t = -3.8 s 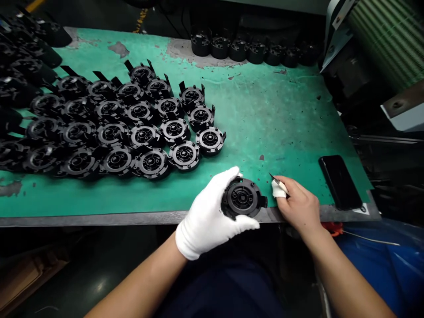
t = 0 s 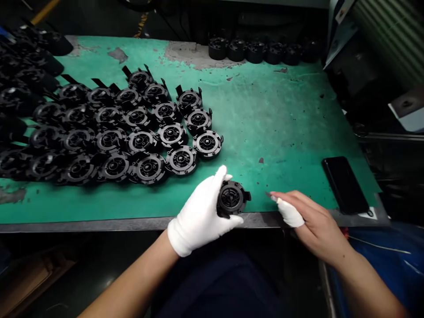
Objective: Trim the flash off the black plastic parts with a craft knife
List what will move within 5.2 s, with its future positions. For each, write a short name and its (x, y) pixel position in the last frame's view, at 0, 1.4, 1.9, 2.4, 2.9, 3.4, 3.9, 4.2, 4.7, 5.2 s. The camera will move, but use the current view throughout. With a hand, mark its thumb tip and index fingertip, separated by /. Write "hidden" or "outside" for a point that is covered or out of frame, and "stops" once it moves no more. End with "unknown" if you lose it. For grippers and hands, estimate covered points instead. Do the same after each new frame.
black round plastic part: (231, 197) (235, 197) (222, 199) (224, 199) (228, 202) (229, 201) (230, 201) (230, 201) (230, 200) (230, 191)
craft knife: (277, 200) (305, 204) (249, 201) (287, 169) (249, 198) (250, 200) (250, 199) (251, 196) (251, 200) (255, 201)
left hand: (240, 220)/(228, 168) (230, 202)/(233, 169) (243, 220)/(216, 173) (240, 221)/(222, 174) (239, 227)/(231, 177) (241, 225)/(234, 179) (243, 213)/(233, 180) (245, 214)/(233, 181) (242, 216)/(235, 179) (245, 226)/(232, 166)
right hand: (282, 210)/(271, 194) (319, 222)/(303, 203) (264, 212)/(249, 199) (298, 192)/(283, 174) (269, 205)/(248, 193) (273, 206)/(250, 194) (277, 209)/(252, 194) (276, 210)/(257, 192) (273, 208)/(252, 196) (269, 208)/(255, 198)

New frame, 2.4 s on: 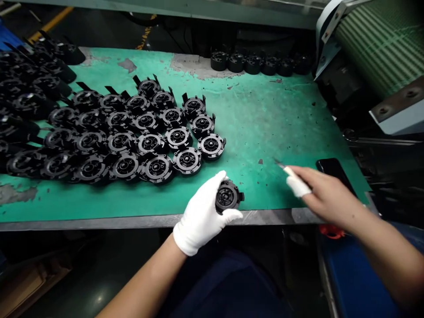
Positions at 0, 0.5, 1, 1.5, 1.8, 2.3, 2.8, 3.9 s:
black round plastic part: (227, 196) (231, 199) (232, 199) (233, 198) (233, 199) (233, 198) (233, 188) (236, 185)
craft knife: (285, 169) (250, 196) (251, 197) (251, 197) (252, 194) (252, 197) (256, 198) (250, 189)
left hand: (242, 216)/(225, 173) (242, 222)/(234, 175) (243, 220)/(237, 177) (246, 209)/(235, 178) (247, 210)/(235, 179) (245, 211)/(238, 177) (248, 219)/(235, 164) (255, 200)/(231, 164)
right hand: (295, 189)/(281, 173) (269, 202)/(249, 190) (272, 202)/(251, 192) (277, 205)/(253, 192) (276, 206)/(258, 190) (273, 204)/(253, 194) (269, 203)/(256, 196) (268, 196)/(251, 185)

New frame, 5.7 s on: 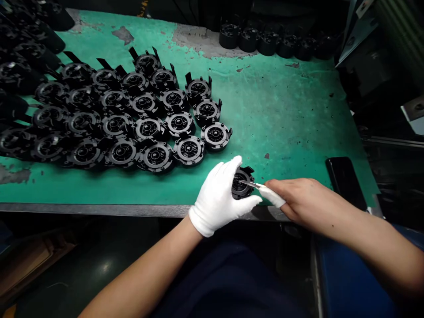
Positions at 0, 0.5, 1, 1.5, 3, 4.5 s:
craft knife: (258, 186) (267, 181) (260, 183) (257, 192) (263, 199) (257, 196)
left hand: (259, 201)/(242, 159) (259, 201)/(242, 160) (259, 200)/(243, 160) (260, 199)/(242, 160) (264, 211)/(241, 177) (257, 205)/(241, 176)
right hand: (284, 199)/(271, 199) (287, 190)/(267, 182) (284, 193)/(262, 186) (279, 207)/(259, 196) (272, 220)/(254, 202) (271, 206)/(260, 194)

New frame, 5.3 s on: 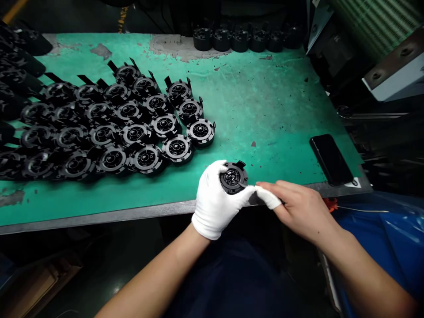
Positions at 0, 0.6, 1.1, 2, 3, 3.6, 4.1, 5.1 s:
black round plastic part: (233, 178) (231, 176) (232, 177) (237, 178) (238, 180) (240, 180) (233, 190) (234, 191)
craft knife: (256, 188) (250, 184) (256, 183) (256, 195) (254, 189) (258, 197) (254, 196) (247, 187)
left hand: (251, 188)/(229, 168) (245, 181)/(230, 168) (241, 192)/(238, 162) (257, 194)/(240, 166) (258, 197)/(242, 169) (247, 187)/(244, 156) (234, 176)/(231, 159) (246, 198)/(234, 176)
right hand: (266, 193)/(256, 184) (264, 193)/(251, 182) (271, 188)/(258, 182) (273, 205)/(252, 192) (273, 203)/(251, 191) (280, 203)/(258, 196) (269, 203)/(253, 193) (258, 195)/(250, 183)

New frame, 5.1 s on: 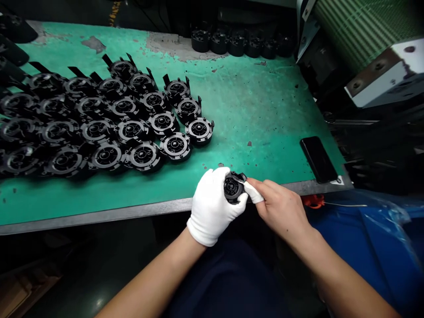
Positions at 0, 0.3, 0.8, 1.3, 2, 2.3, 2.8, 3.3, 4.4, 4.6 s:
black round plastic part: (233, 187) (233, 188) (230, 186) (230, 183) (231, 181) (226, 181) (224, 184) (226, 182) (226, 173) (226, 173)
craft knife: (244, 184) (246, 187) (255, 191) (249, 190) (245, 191) (250, 195) (238, 241) (296, 217) (251, 173) (245, 176)
left hand: (244, 193)/(233, 173) (245, 193)/(234, 174) (244, 199)/(232, 166) (247, 198)/(239, 162) (244, 199)/(241, 163) (243, 193)/(226, 163) (241, 197)/(216, 163) (233, 192)/(225, 160) (241, 182)/(222, 154) (241, 182)/(222, 154)
right hand: (256, 191)/(247, 180) (258, 196)/(249, 184) (265, 201)/(254, 191) (270, 201)/(247, 190) (265, 194)/(244, 192) (255, 206)/(244, 207) (230, 232)/(225, 242) (305, 206)/(291, 221) (267, 173)/(254, 165) (258, 180)/(243, 173)

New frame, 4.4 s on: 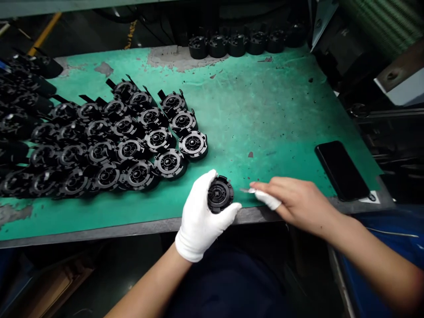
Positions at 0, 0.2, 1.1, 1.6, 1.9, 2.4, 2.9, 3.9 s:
black round plastic part: (219, 194) (220, 194) (225, 240) (226, 226) (227, 224) (228, 224) (227, 257) (211, 232)
craft knife: (252, 191) (244, 195) (254, 249) (241, 227) (239, 226) (254, 229) (252, 236) (224, 232)
left hand: (237, 204)/(215, 173) (237, 204)/(215, 174) (226, 237)/(223, 219) (226, 224)/(227, 216) stops
right hand: (270, 191)/(255, 181) (260, 200)/(242, 191) (234, 262)/(234, 227) (247, 232)/(235, 241) (245, 230)/(235, 240) (248, 233)/(240, 233) (234, 243)/(221, 238) (229, 236)/(220, 245)

